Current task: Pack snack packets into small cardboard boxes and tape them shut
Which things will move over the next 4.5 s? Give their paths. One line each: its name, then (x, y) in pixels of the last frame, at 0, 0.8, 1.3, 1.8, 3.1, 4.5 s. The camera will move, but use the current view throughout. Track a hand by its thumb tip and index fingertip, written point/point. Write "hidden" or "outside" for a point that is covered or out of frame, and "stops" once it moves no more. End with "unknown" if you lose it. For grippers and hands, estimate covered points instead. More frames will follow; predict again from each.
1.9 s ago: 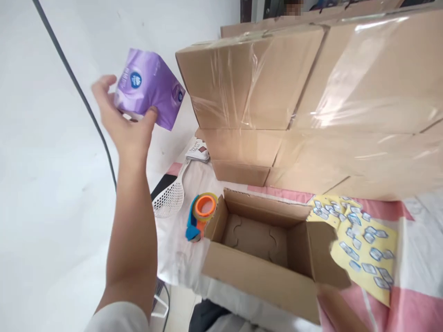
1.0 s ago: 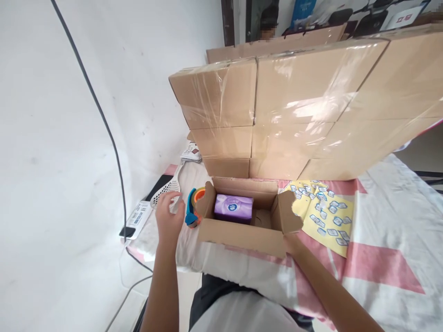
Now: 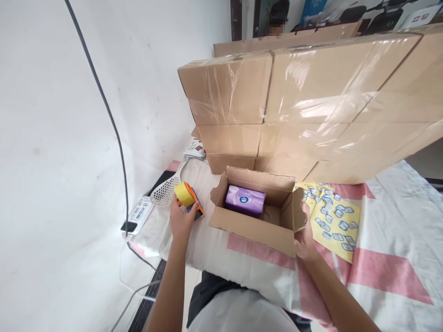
orange and blue tape dispenser: (188, 198) (197, 197) (199, 201) (199, 201) hidden hidden
left hand: (197, 202)/(177, 193) (202, 197)/(190, 181) (231, 239)/(232, 208) (251, 225)/(252, 216) unknown
right hand: (288, 236)/(291, 203) (294, 234)/(281, 209) (289, 224)/(285, 216) (289, 225)/(290, 202) (259, 297)/(252, 284) unknown

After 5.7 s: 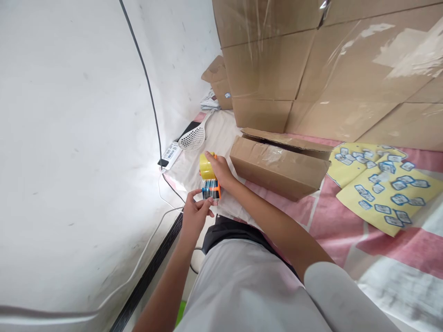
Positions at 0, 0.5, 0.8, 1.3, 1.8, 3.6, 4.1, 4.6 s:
left hand: (214, 196)/(202, 193) (213, 198)/(200, 202) (213, 200)/(201, 204) (214, 203)/(202, 207) (214, 204)/(202, 209) (217, 216)/(207, 222) (219, 223)/(210, 232) (219, 219)/(214, 214)

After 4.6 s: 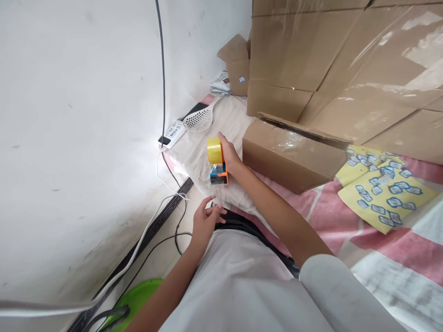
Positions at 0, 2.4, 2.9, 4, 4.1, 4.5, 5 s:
orange and blue tape dispenser: (217, 160) (211, 134) stops
strip of clear tape: (219, 195) (196, 209) (239, 204) (292, 138) (292, 137) (304, 131) (306, 132)
left hand: (223, 202)/(216, 198) (193, 206)/(195, 209) (236, 203)/(239, 208) (285, 148)/(275, 125) (284, 148)/(276, 126) (283, 147)/(278, 126) (286, 137)/(289, 156)
right hand: (218, 129)/(214, 147) (200, 141)/(205, 140) (243, 186)/(229, 175) (309, 115)/(301, 104) (308, 116)/(299, 107) (331, 92)/(332, 73) (324, 97)/(322, 82)

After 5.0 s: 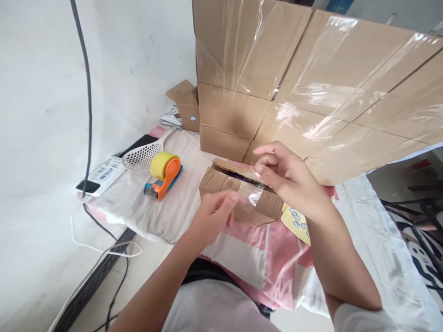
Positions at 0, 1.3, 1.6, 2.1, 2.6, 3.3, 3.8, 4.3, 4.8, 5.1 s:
strip of clear tape: (251, 191) (239, 181) (240, 186) stops
small blue-edged label sticker: hidden hidden hidden hidden hidden hidden (257, 202) (238, 210) (234, 207) (236, 206)
left hand: (236, 193)/(241, 205) (236, 192)/(228, 210) (234, 194)/(227, 209) (235, 219)/(244, 202) (232, 222)/(240, 207) (234, 218)/(240, 205) (228, 215)/(233, 204) (229, 215)/(236, 205) (233, 217)/(239, 205) (233, 215)/(238, 204)
right hand: (258, 167)/(255, 154) (243, 172)/(257, 141) (244, 167)/(251, 154) (242, 168)/(239, 176) (282, 206)/(280, 189) (316, 195)/(313, 192) (297, 202)/(295, 200) (271, 211)/(273, 206) (267, 210)/(269, 196) (263, 214)/(263, 198)

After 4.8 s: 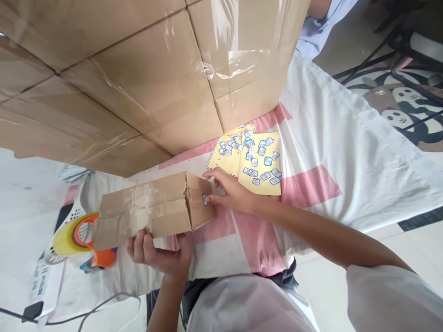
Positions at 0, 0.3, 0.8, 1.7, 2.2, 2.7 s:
small cardboard box: (154, 209) (156, 208) (158, 208) (266, 110) (314, 67) (314, 67)
small blue-edged label sticker: (205, 199) (204, 199) (311, 80) stops
left hand: (181, 230)/(148, 236) (180, 228)/(154, 231) (179, 230)/(147, 233) (321, 290)/(328, 283) unknown
right hand: (205, 199)/(202, 180) (202, 208)/(198, 187) (210, 245)/(197, 176) unknown

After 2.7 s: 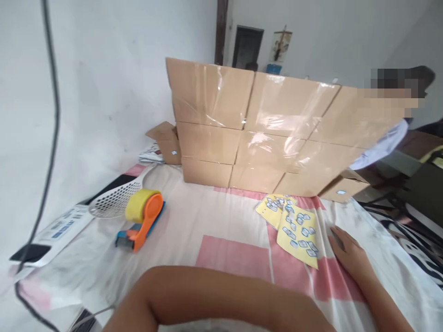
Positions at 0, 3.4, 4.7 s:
small cardboard box with tabbed flaps: (168, 144) (226, 222) (225, 218)
right hand: (330, 238)/(330, 230) (267, 266)/(262, 254) (283, 221)/(275, 205)

